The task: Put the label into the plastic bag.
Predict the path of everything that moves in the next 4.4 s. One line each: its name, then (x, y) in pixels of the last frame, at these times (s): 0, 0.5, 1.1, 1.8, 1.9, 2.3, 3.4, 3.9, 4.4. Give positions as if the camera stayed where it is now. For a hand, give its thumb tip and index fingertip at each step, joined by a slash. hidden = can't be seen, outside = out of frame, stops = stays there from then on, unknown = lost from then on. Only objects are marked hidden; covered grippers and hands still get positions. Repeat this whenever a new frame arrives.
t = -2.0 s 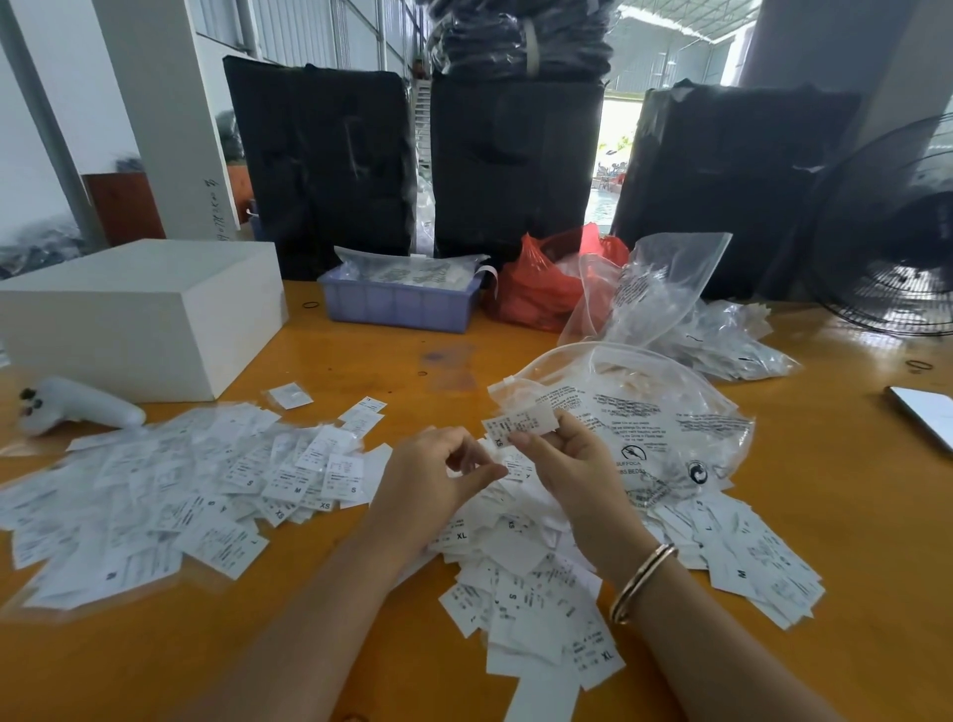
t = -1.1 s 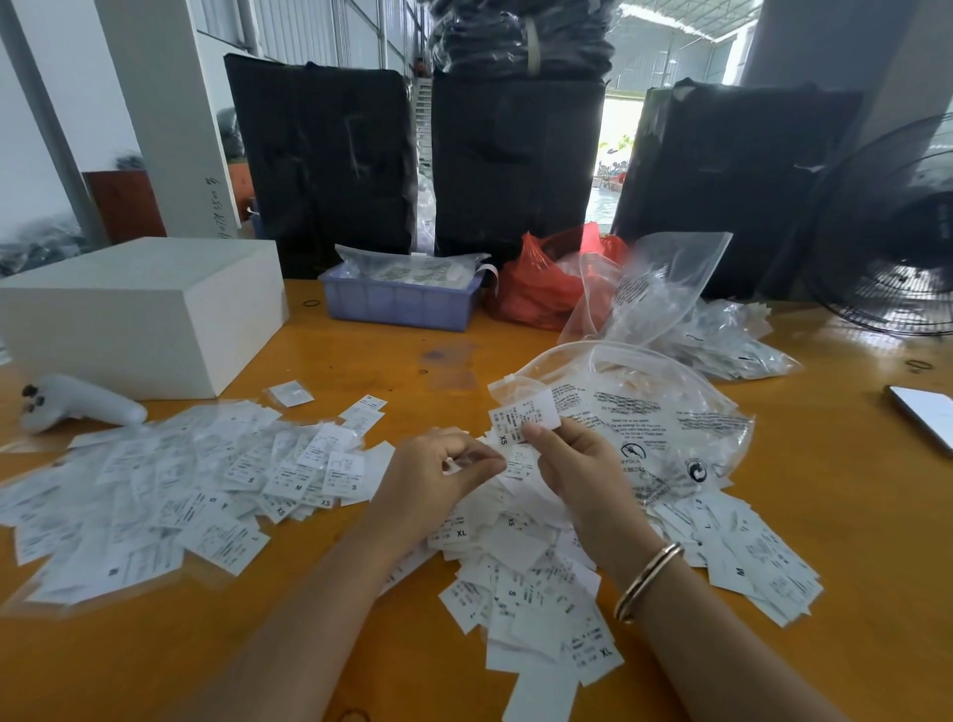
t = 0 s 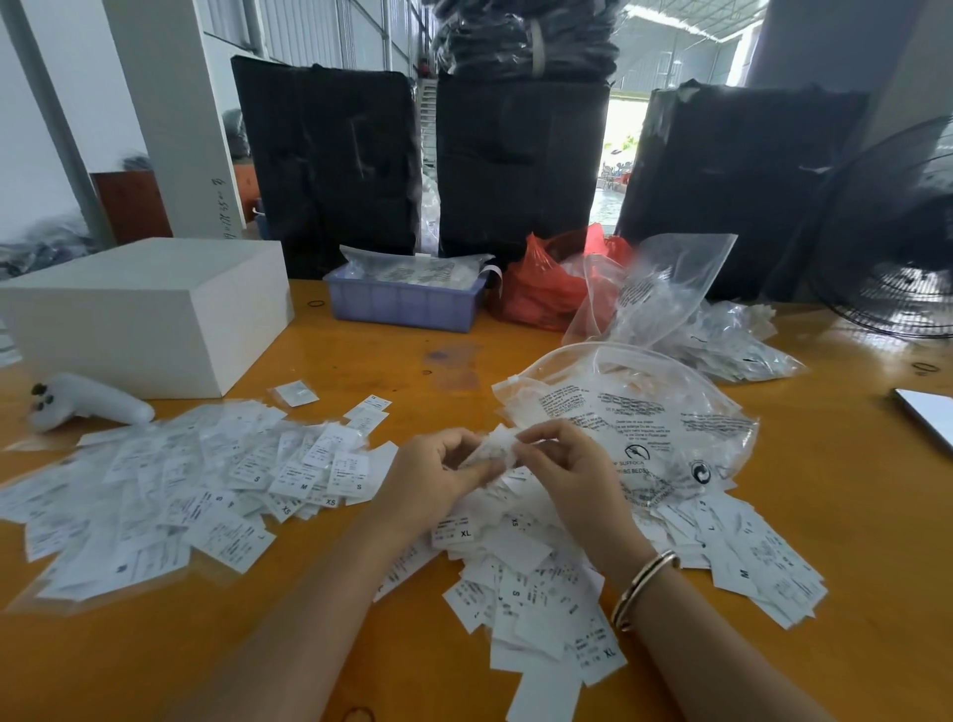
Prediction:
white printed label: (493, 451) (385, 422) (332, 470) stops
small clear plastic bag: (484, 457) (388, 428) (332, 470) stops
white printed label: (454, 527) (454, 527) (454, 527) (462, 503) (482, 479) (533, 436) (517, 424) (507, 442) (476, 454)
small clear plastic bag: hidden hidden (491, 453) (452, 431) (456, 431) (467, 446) (478, 447) stops
left hand: (510, 461)/(499, 462) (408, 413)/(397, 393) (492, 440)/(486, 447) (441, 419)/(445, 417) (448, 419)/(450, 424) (478, 442)/(473, 440) (501, 449)/(489, 442) (501, 454)/(504, 439) (484, 443)/(486, 442)
right hand: (514, 443)/(516, 443) (537, 467)/(508, 414) (497, 460)/(499, 421) (442, 507)/(441, 482) (462, 488)/(456, 462) (521, 448)/(536, 397) (509, 430)/(504, 438) (499, 444)/(501, 437) (506, 459)/(488, 443)

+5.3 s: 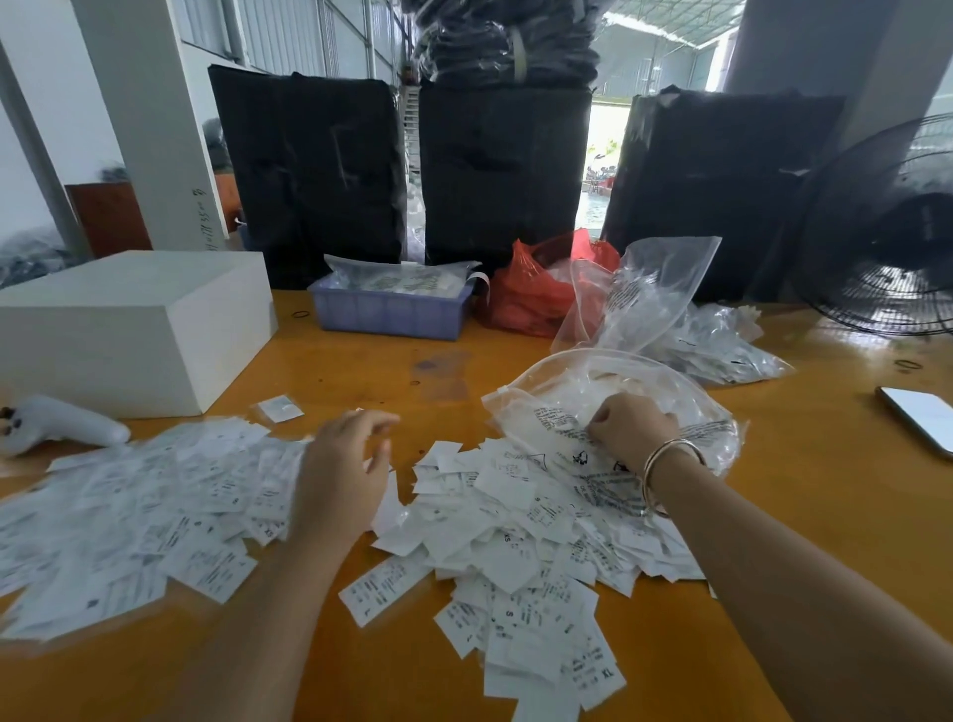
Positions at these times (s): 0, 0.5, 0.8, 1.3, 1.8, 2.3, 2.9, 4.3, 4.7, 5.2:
white printed label: (371, 484) (315, 492) stops
small clear plastic bag: (371, 484) (315, 492) stops
white printed label: hidden hidden hidden hidden (496, 473) (546, 425) (511, 451) (508, 466) (529, 453) (522, 478)
small clear plastic bag: hidden (584, 385) (483, 448) (468, 450) (468, 457) (473, 458) (474, 461) (482, 469) (485, 471) (482, 481)
left hand: (386, 442)/(394, 416) (472, 467)/(488, 457) (483, 450)/(486, 427) (465, 442)/(475, 450) (474, 453)/(471, 451) (484, 462)/(468, 454) (484, 460)/(473, 453) (485, 462)/(489, 463) (483, 456)/(494, 461) (490, 469)/(492, 471)
right hand: (594, 422)/(594, 432) (583, 369)/(582, 385) (484, 442)/(487, 451) (483, 491)/(490, 483) (500, 468)/(494, 472) (537, 436)/(553, 420) (511, 454)/(516, 429) (516, 450)/(503, 435) (517, 449)/(512, 420) (509, 473)/(495, 434)

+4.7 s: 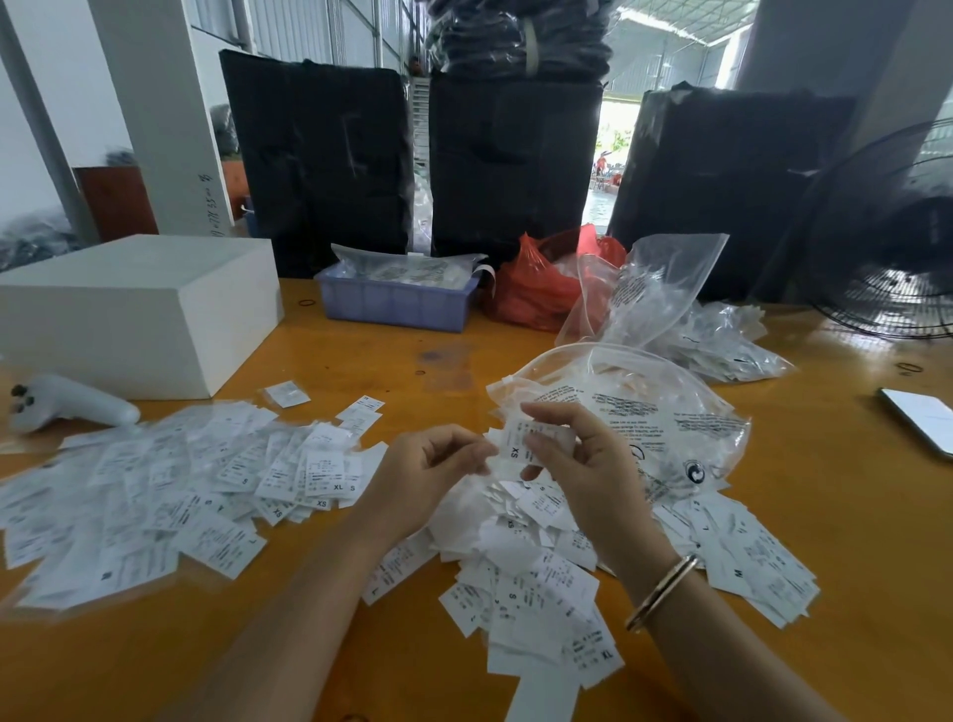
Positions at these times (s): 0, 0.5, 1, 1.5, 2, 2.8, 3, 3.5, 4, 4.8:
white printed label: (536, 441) (527, 466) (539, 442) (546, 441) (538, 454) (526, 468) (525, 474) (478, 494) (369, 431) (319, 474)
small clear plastic bag: (493, 457) (489, 467) (491, 459) (491, 453) (486, 449) (486, 468) (490, 476) (478, 491) (369, 431) (319, 474)
left hand: (492, 442)/(502, 448) (496, 455)/(498, 458) (496, 446)/(498, 456) (492, 446)/(493, 453) (483, 440)/(487, 434) (494, 459)/(498, 450) (499, 466)/(501, 456) (497, 458)/(495, 448) (358, 394)/(358, 379) (460, 458)/(474, 457)
right hand: (524, 437)/(520, 408) (515, 461)/(503, 421) (527, 437)/(529, 398) (534, 437)/(535, 392) (525, 447)/(521, 406) (514, 463)/(506, 422) (511, 472)/(502, 427) (501, 466)/(494, 470) (622, 359)/(594, 342) (617, 405)/(625, 426)

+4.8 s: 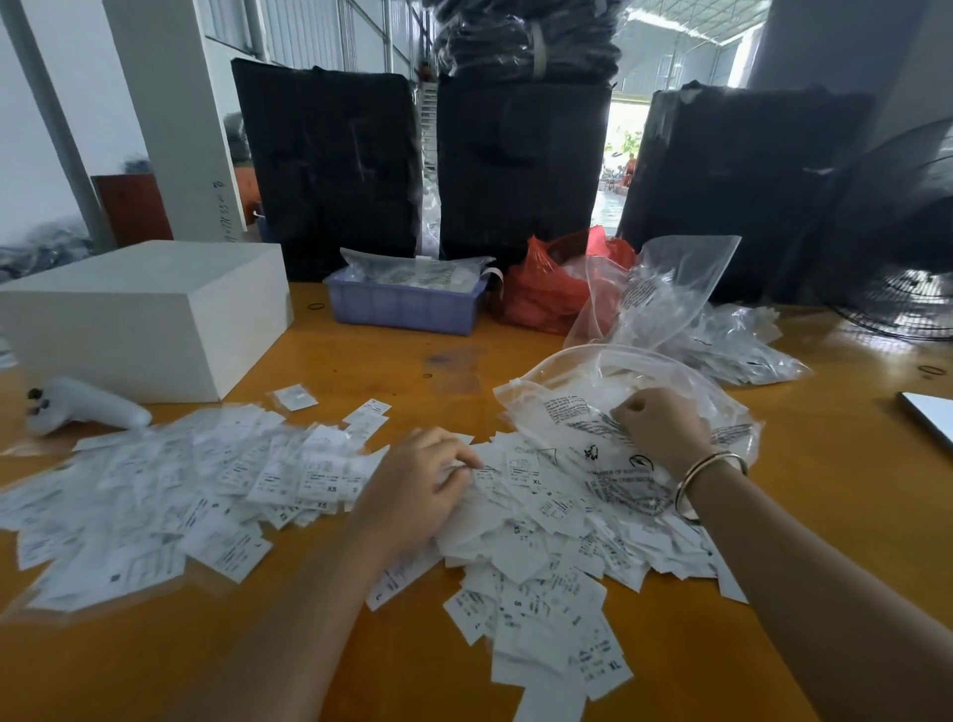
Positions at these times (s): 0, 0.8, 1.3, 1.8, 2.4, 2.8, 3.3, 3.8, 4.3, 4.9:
white printed label: hidden hidden hidden (545, 474) (525, 450) (560, 444) (548, 446) (543, 445) (525, 457) (497, 472)
small clear plastic bag: hidden (531, 411) (486, 448) (474, 457) (493, 455) (501, 455) (503, 454) (503, 454) (507, 461) (497, 472)
left hand: (466, 462)/(480, 462) (506, 439)/(501, 417) (473, 439)/(473, 441) (475, 451)/(473, 418) (479, 445)/(493, 443) (503, 462)/(498, 449) (508, 464)/(504, 447) (507, 464)/(504, 445) (508, 457)/(503, 447) (495, 447)/(495, 449)
right hand: (625, 409)/(634, 431) (551, 399)/(547, 406) (530, 469)/(516, 444) (533, 466)/(524, 465) (539, 453)/(530, 422) (544, 446)/(555, 448) (535, 444)/(548, 451) (531, 446)/(546, 453) (521, 456)/(527, 478) (500, 474)/(488, 452)

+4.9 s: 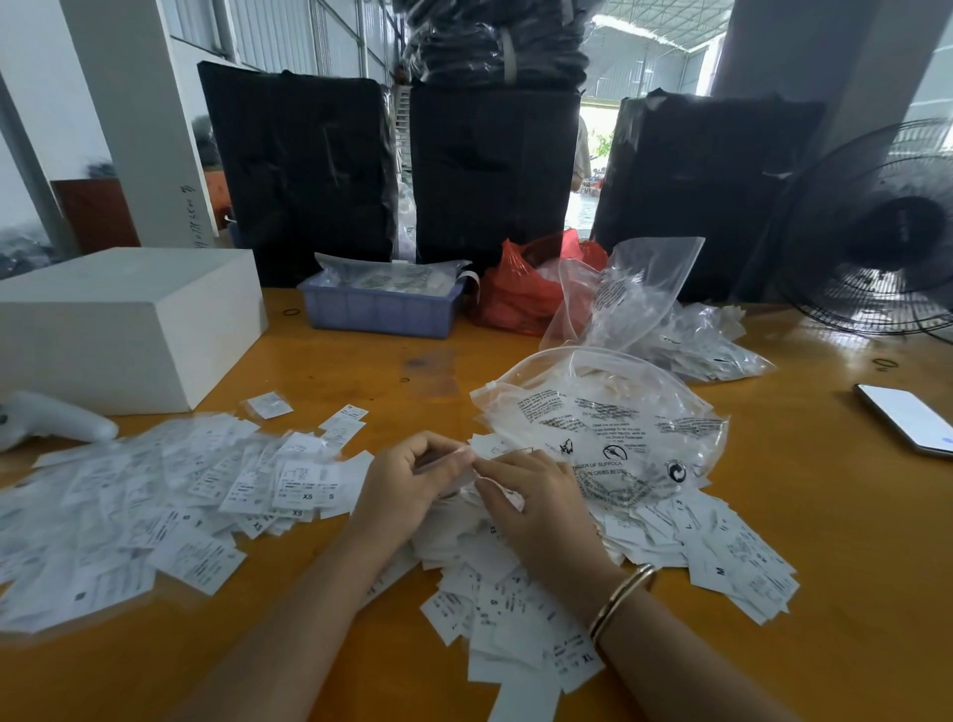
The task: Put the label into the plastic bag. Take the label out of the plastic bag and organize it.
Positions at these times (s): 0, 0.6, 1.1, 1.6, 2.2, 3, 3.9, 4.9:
white printed label: (471, 473) (461, 472) (423, 442) (345, 461) (259, 482) stops
small clear plastic bag: (471, 473) (461, 472) (423, 442) (345, 461) (259, 482) stops
small clear plastic bag: hidden hidden hidden hidden hidden (601, 393) (490, 429) (452, 454)
left hand: (469, 449)/(470, 451) (482, 477)/(489, 440) (423, 445)/(433, 412) (345, 450)/(340, 415) (449, 478)/(463, 470) (446, 477)/(463, 474) (442, 434)/(466, 434) (442, 448)/(454, 442)
right hand: (476, 475)/(463, 454) (476, 461)/(475, 472) (493, 456)/(497, 450) (561, 399)/(553, 384) (584, 423)/(594, 424) (611, 412)/(598, 381) (495, 438)/(494, 410) (503, 492)/(511, 504)

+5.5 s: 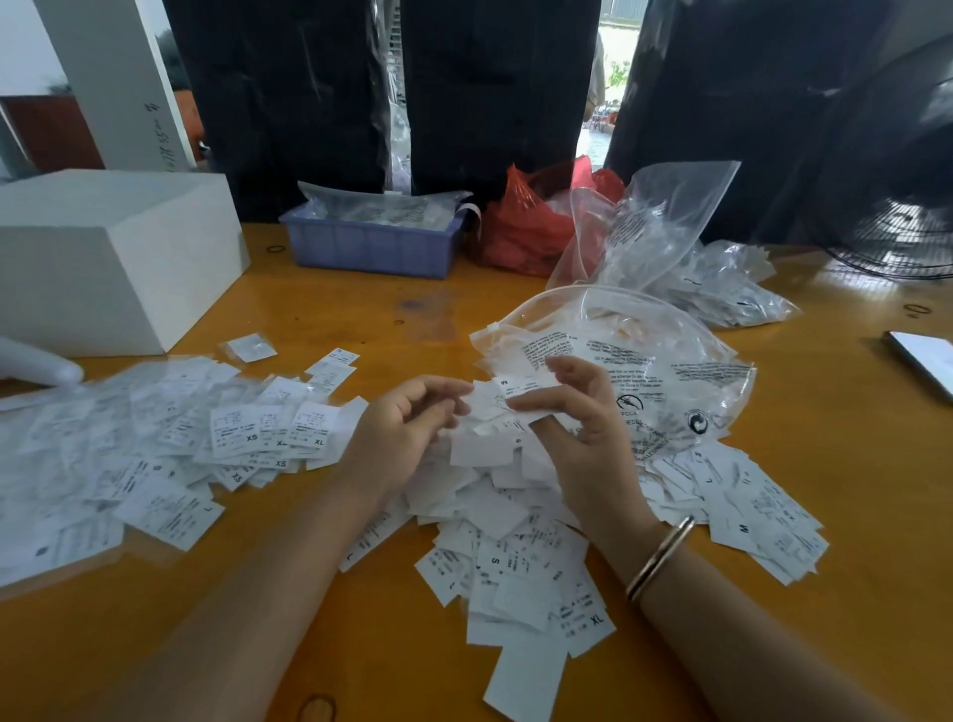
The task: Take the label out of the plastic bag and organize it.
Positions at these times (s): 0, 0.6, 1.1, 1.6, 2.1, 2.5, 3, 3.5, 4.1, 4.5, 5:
white printed label: (527, 397) (532, 381) (512, 402) (502, 423) (479, 432) (363, 398) (235, 429) stops
small clear plastic bag: (462, 405) (462, 402) (465, 404) (484, 426) (479, 432) (366, 398) (235, 429) stops
small clear plastic bag: hidden hidden hidden hidden hidden hidden hidden (594, 319) (489, 417) (465, 412) (451, 405)
left hand: (448, 398)/(470, 388) (469, 401)/(469, 388) (470, 399)/(470, 390) (487, 414)/(495, 410) (482, 412)/(495, 412) (368, 363)/(358, 357) (406, 400)/(417, 392) (446, 415)/(467, 410) (472, 418)/(480, 422) (472, 409)/(469, 418) (454, 408)/(449, 365)
right hand: (520, 412)/(510, 404) (530, 400)/(546, 369) (521, 401)/(515, 418) (498, 422)/(523, 453) (483, 433)/(468, 436) (608, 322)/(586, 305) (597, 364)/(600, 373) (600, 312)/(595, 321) (520, 405)/(500, 395) (500, 439)/(495, 408) (510, 414)/(502, 428)

